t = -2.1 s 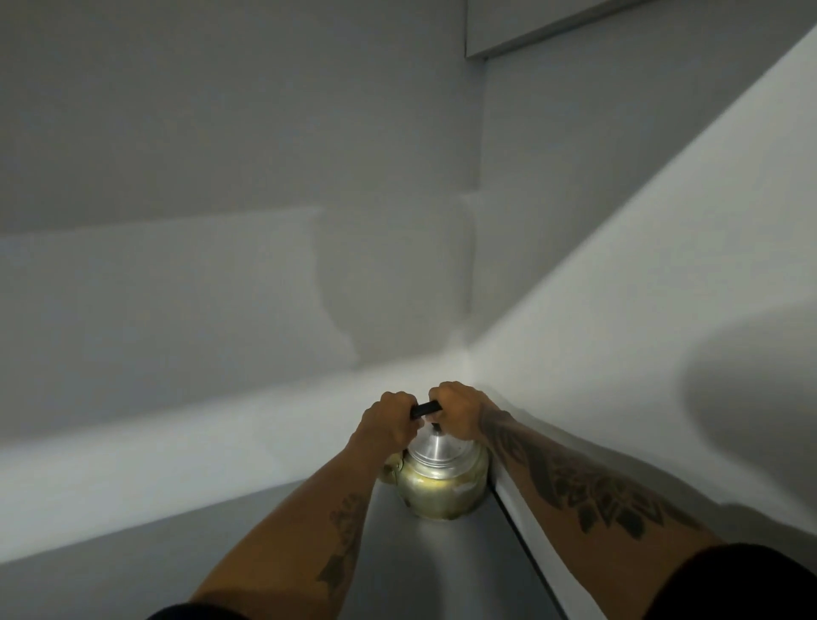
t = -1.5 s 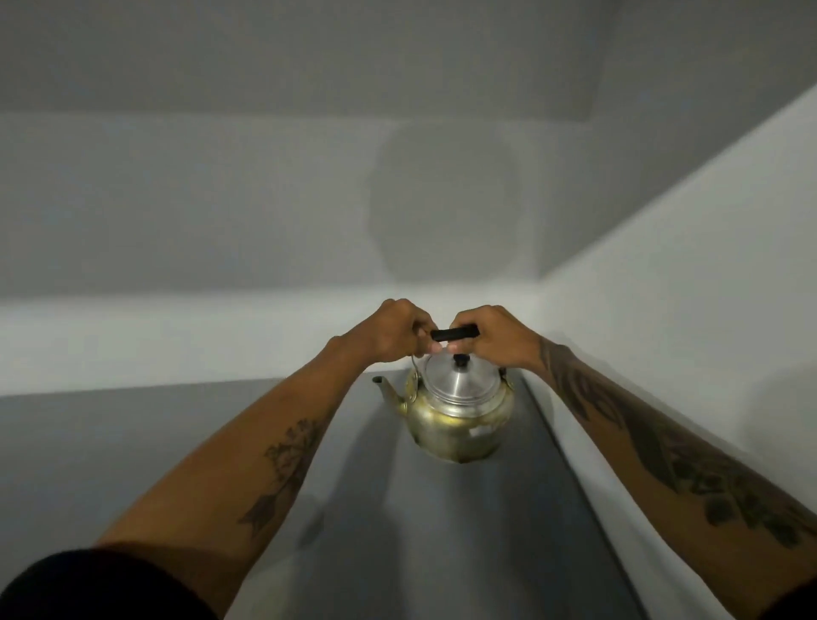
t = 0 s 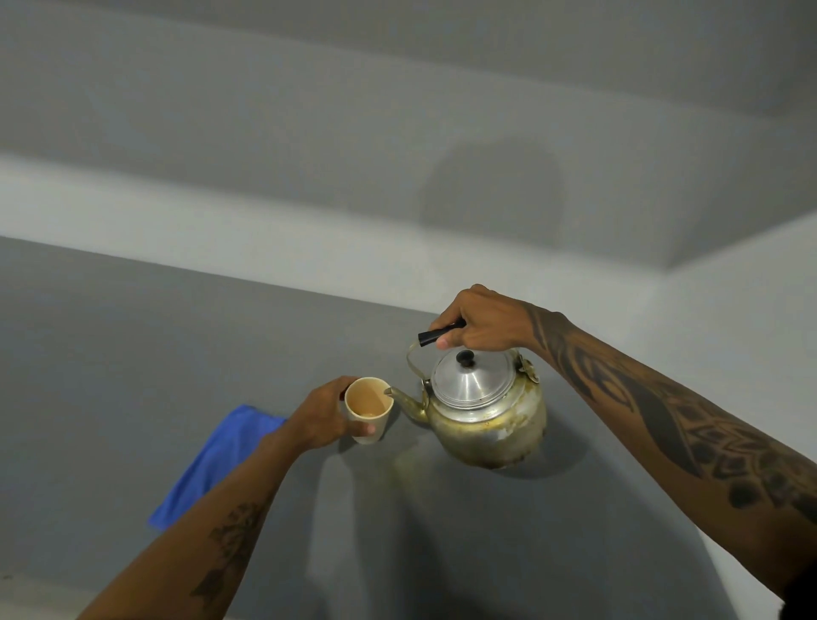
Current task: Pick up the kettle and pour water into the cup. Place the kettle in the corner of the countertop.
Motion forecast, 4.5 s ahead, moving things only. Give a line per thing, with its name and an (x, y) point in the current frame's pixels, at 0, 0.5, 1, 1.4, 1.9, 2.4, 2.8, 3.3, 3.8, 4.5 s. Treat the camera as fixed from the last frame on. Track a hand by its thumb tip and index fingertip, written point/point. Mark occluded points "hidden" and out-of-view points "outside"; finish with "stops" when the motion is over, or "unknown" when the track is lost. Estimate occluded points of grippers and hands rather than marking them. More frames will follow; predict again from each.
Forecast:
metal kettle with black handle: (484, 409) (493, 403) (501, 400) (506, 399) (508, 397) (513, 396) (513, 397) (502, 398) (489, 403) (563, 382)
left hand: (380, 430)/(369, 385) (379, 431)/(370, 386) (376, 431)/(369, 388) (376, 432)/(370, 386) (376, 431)/(371, 386) (379, 430)/(371, 386) (376, 431)/(369, 386) (376, 433)/(370, 387) (369, 393)/(369, 330) (570, 318)/(565, 314)
right hand: (437, 339)/(427, 331) (433, 331)/(426, 325) (436, 328)/(429, 323) (435, 328)/(429, 322) (434, 328)/(429, 322) (437, 327)/(432, 322) (436, 327)/(432, 322) (437, 328)/(432, 322) (476, 336)/(485, 333) (587, 316)/(587, 314)

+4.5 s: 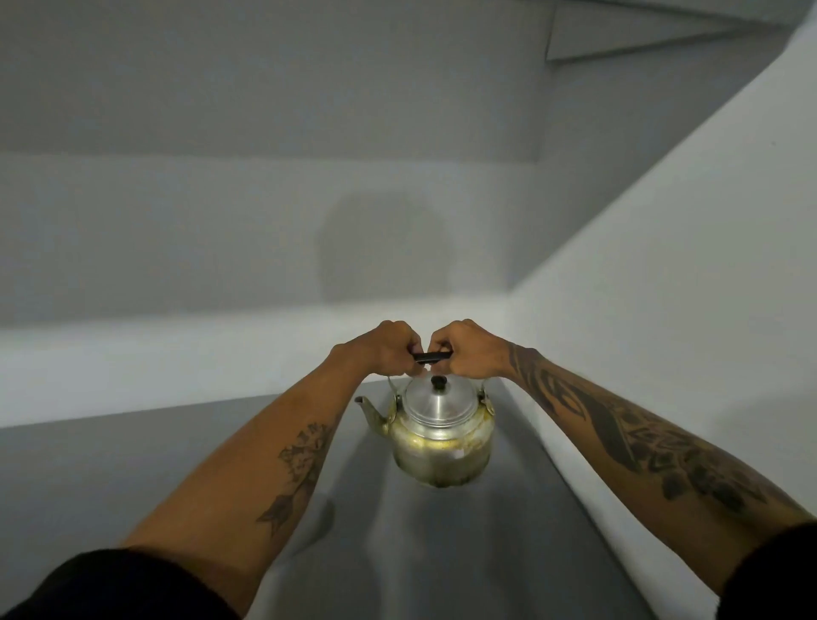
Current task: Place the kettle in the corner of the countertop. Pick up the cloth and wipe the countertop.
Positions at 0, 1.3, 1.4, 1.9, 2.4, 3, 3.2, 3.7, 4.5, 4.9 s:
metal kettle with black handle: (440, 432) (477, 386) (476, 388) (478, 387) (478, 375) stops
left hand: (421, 373)/(417, 370) (478, 336)/(473, 330) (477, 336)/(472, 331) (472, 338)/(469, 321) (419, 303)/(410, 267) (66, 602)/(40, 544) outside outside outside outside
right hand: (435, 367)/(435, 365) (488, 335)/(479, 328) (488, 336)/(479, 328) (485, 338)/(477, 321) (455, 304)/(455, 274) (63, 554)/(76, 490) outside/(48, 575) outside/(92, 609) (203, 589)/(185, 572) (397, 549)/(390, 534)

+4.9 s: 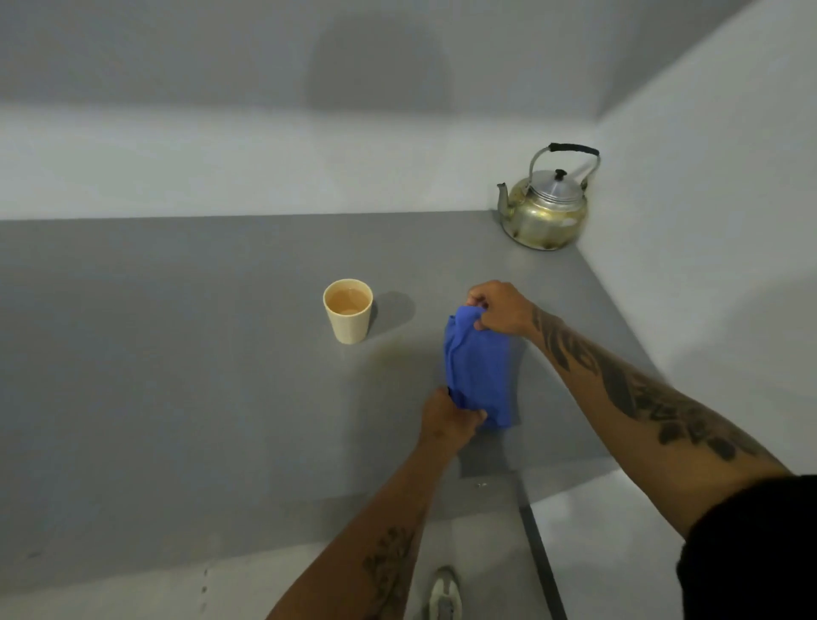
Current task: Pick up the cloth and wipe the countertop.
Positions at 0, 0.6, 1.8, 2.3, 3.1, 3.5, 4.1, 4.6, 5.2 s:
folded blue cloth: (479, 367) (464, 371) (362, 440) (328, 409) (420, 402) (406, 390) (436, 343) (445, 340) (450, 341)
left hand: (485, 415)/(465, 405) (329, 388)/(322, 369) (291, 387)/(293, 370) (283, 388)/(285, 368) (288, 388)/(293, 372) (291, 389)/(294, 373) (307, 396)/(294, 372) (441, 354)/(423, 338) (447, 362)/(423, 340)
right hand: (482, 326)/(475, 317) (453, 359)/(463, 353) (358, 443)/(347, 404) (318, 410)/(319, 376) (415, 403)/(415, 371) (398, 388)/(397, 355) (419, 335)/(426, 313) (439, 307)/(438, 288) (437, 315)/(439, 298)

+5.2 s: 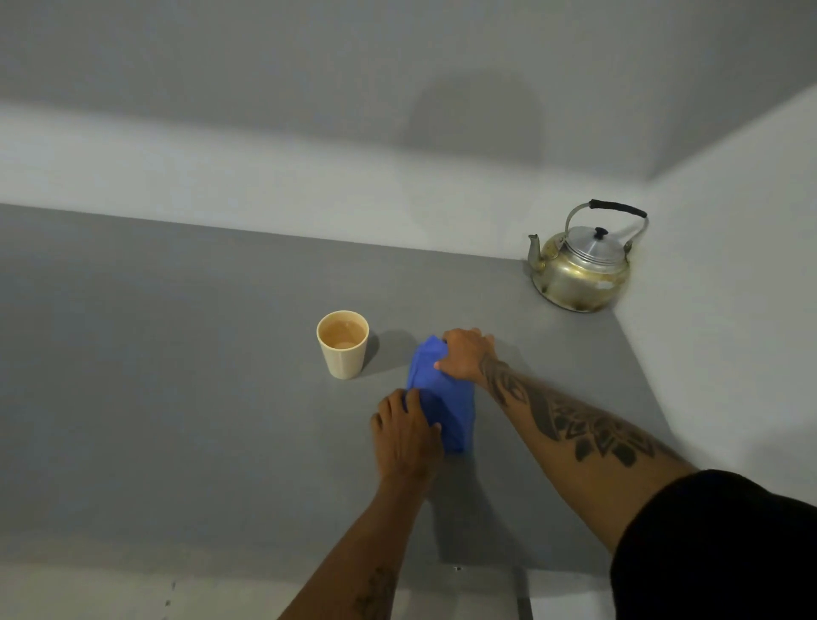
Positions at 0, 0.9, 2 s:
folded blue cloth: (443, 395) (332, 381) (188, 441)
left hand: (437, 418)/(416, 389) (332, 433)/(304, 441) (167, 498)/(145, 467)
right hand: (438, 363)/(446, 345) (338, 337)/(333, 329) (197, 383)/(191, 381)

